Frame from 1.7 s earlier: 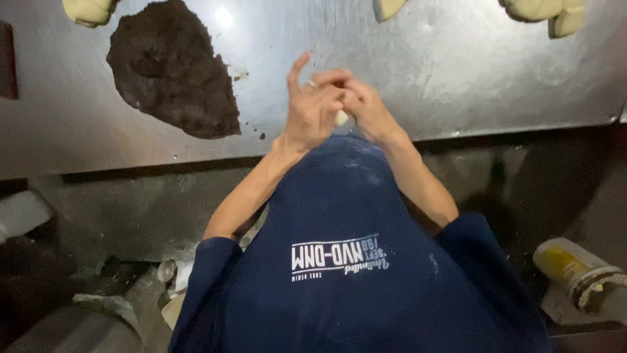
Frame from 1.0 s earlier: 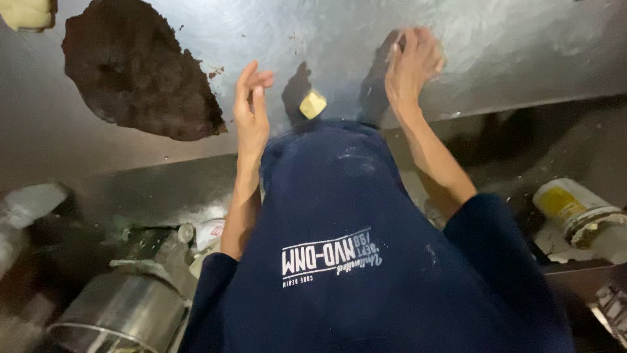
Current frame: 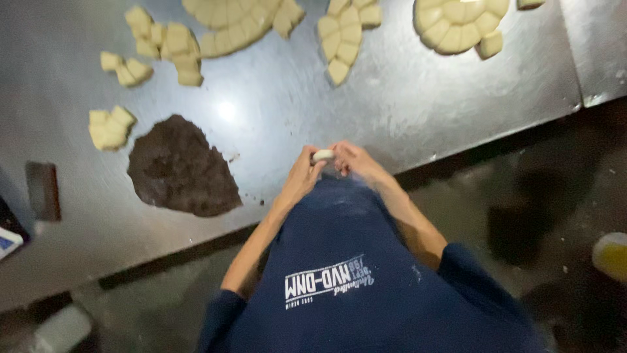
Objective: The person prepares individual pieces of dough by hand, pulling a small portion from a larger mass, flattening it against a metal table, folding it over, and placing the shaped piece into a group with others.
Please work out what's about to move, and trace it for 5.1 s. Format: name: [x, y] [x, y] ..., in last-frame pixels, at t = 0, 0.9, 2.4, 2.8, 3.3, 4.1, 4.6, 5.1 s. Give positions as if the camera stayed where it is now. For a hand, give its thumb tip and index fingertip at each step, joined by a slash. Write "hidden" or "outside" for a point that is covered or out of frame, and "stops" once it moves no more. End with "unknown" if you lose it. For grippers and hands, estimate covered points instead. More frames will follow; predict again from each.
small pale dough piece: [308, 171] [304, 182] [194, 189] [201, 174] [207, 184] [200, 186] [224, 180] [222, 178]
dab of dark brown filling: hidden hidden hidden [246, 155] [208, 189] [202, 186] hidden hidden
left hand: [328, 163]/[325, 149] [299, 182]/[296, 169] [193, 190]/[190, 176] [195, 180]/[197, 161] [209, 183]/[218, 164] [189, 193]/[193, 170] [212, 186]/[223, 168] [207, 188]/[200, 157]
right hand: [335, 150]/[329, 154] [305, 188]/[304, 184] [241, 156]/[228, 146] [250, 161]/[242, 146] [211, 190]/[202, 185] [224, 154]/[215, 149] [231, 183]/[224, 170] [223, 180]/[226, 159]

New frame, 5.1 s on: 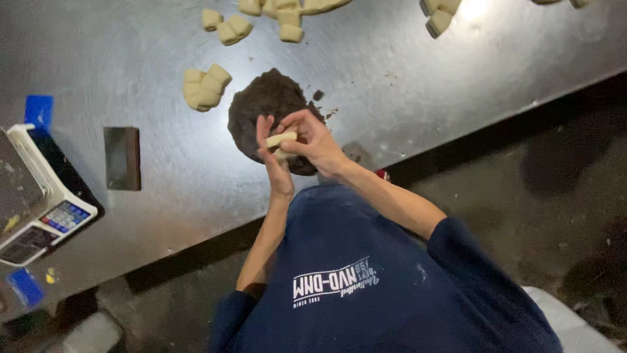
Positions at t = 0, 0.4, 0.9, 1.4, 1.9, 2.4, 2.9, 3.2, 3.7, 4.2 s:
small pale dough piece: [282, 143] [280, 148] [297, 148] [306, 155] [343, 173] [378, 153] [377, 136] [376, 126] [333, 143] hidden
left hand: [271, 151]/[260, 120] [262, 136]/[274, 122] [288, 147]/[302, 126] [297, 141]/[314, 146] [349, 168]/[339, 128] [291, 148]/[273, 128] [266, 149]/[264, 136] [293, 137]/[297, 125] [330, 150]/[323, 134] [328, 131]/[328, 120]
right hand: [286, 144]/[287, 123] [284, 173]/[282, 148] [296, 148]/[294, 141] [312, 152]/[310, 149] [342, 155]/[332, 150] [378, 135]/[375, 132] [357, 110]/[365, 92] [384, 126]/[386, 117] [338, 150]/[338, 143] [430, 13]/[419, 14]

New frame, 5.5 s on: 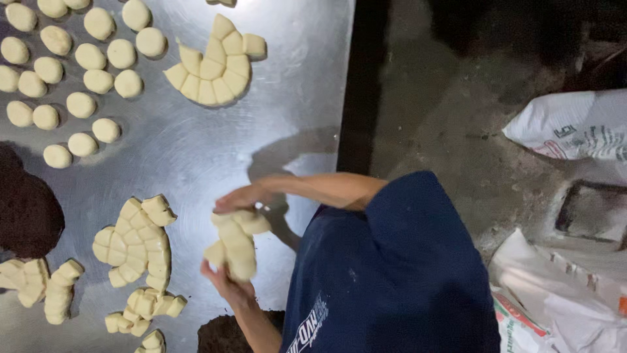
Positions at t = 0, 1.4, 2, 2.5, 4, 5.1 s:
cluster of cut dough pieces: [236, 241] [275, 180] [288, 98] stops
small pale dough piece: hidden hidden [253, 243] [243, 259] [226, 245] [240, 257]
left hand: [223, 263]/[208, 255] [251, 216]/[251, 203] [232, 268]/[233, 258] [231, 278]/[223, 277] [216, 274]/[220, 255] [210, 277]/[208, 262]
right hand: [213, 210]/[212, 209] [248, 222]/[238, 209] [245, 230]/[241, 228] [218, 212]/[220, 208] [222, 280]/[211, 286] [229, 277]/[225, 271]

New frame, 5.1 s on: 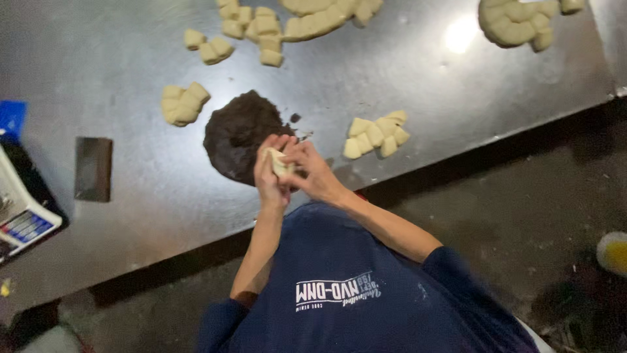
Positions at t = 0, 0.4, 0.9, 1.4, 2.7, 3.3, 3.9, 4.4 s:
cluster of cut dough pieces: [376, 135] [376, 135] [376, 135] [376, 135] [376, 135] [376, 135] [324, 155] [314, 172]
small pale dough piece: [280, 164] [294, 173] [294, 165] [339, 185] [387, 148] [333, 166] hidden hidden
left hand: [267, 150]/[278, 138] [280, 163]/[306, 144] [289, 151]/[303, 150] [346, 172]/[349, 148] [298, 154]/[304, 145] [330, 167]/[328, 160] [318, 157]/[313, 146] [337, 167]/[329, 149]
right hand: [287, 169]/[288, 161] [302, 166]/[310, 160] [310, 176]/[303, 156] [335, 171]/[321, 160] [405, 114]/[399, 114] [342, 165]/[342, 156] [374, 109]/[370, 103] [348, 162]/[351, 158]

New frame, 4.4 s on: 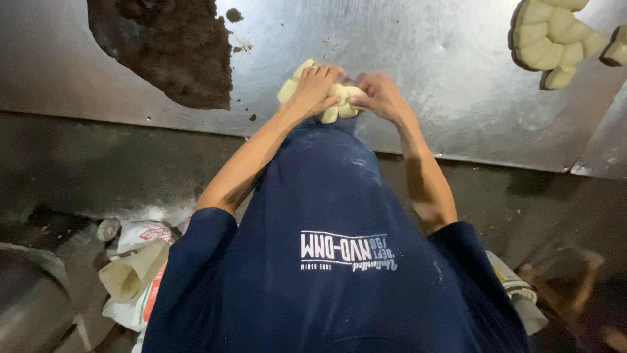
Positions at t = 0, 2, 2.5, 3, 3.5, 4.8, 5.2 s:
cluster of cut dough pieces: [321, 95] [368, 95] stops
small pale dough piece: hidden [199, 49] [185, 51] [251, 42] [240, 50] [259, 59] [266, 62]
dab of dark brown filling: hidden hidden hidden [261, 42] [251, 56] hidden hidden
left hand: [337, 100]/[339, 74] [172, 42]/[202, 26] [175, 43]/[187, 29] [228, 36]/[253, 25] [240, 53]/[250, 28] [254, 71]/[260, 38] [258, 83]/[235, 17]
right hand: [354, 102]/[358, 98] outside/[293, 6] [283, 57]/[274, 10] [262, 63]/[268, 27] [257, 66]/[249, 48] [274, 63]/[269, 55] [267, 71]/[271, 49]

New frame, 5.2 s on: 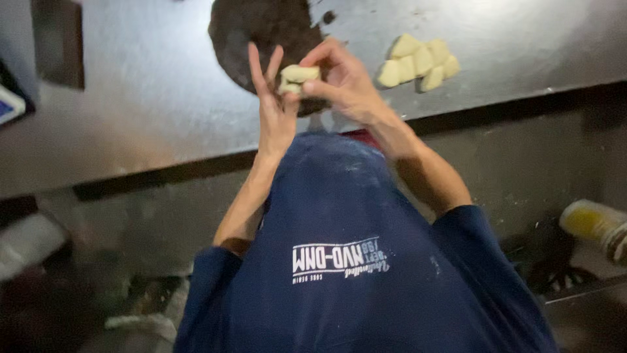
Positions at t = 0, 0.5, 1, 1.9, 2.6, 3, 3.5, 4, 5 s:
cluster of cut dough pieces: [419, 63] [419, 63] [419, 63] [419, 63] [419, 63] [419, 63] [419, 63] [331, 99] [316, 84]
small pale dough piece: [299, 79] [294, 87] [316, 88] [382, 91] [402, 84] [411, 81] [340, 108] hidden hidden
left hand: [296, 100]/[262, 51] [275, 68]/[291, 49] [329, 89]/[326, 61] [386, 102]/[356, 51] [240, 96]/[236, 81] [332, 80]/[339, 67] [338, 112]/[333, 92] [314, 100]/[306, 84] [357, 91]/[349, 64]
right hand: [302, 87]/[300, 67] [301, 122]/[293, 96] [321, 75]/[325, 74] [390, 85]/[382, 82] [390, 44]/[404, 24] [414, 83]/[428, 73] [354, 109]/[350, 99] outside [410, 93]/[408, 77]

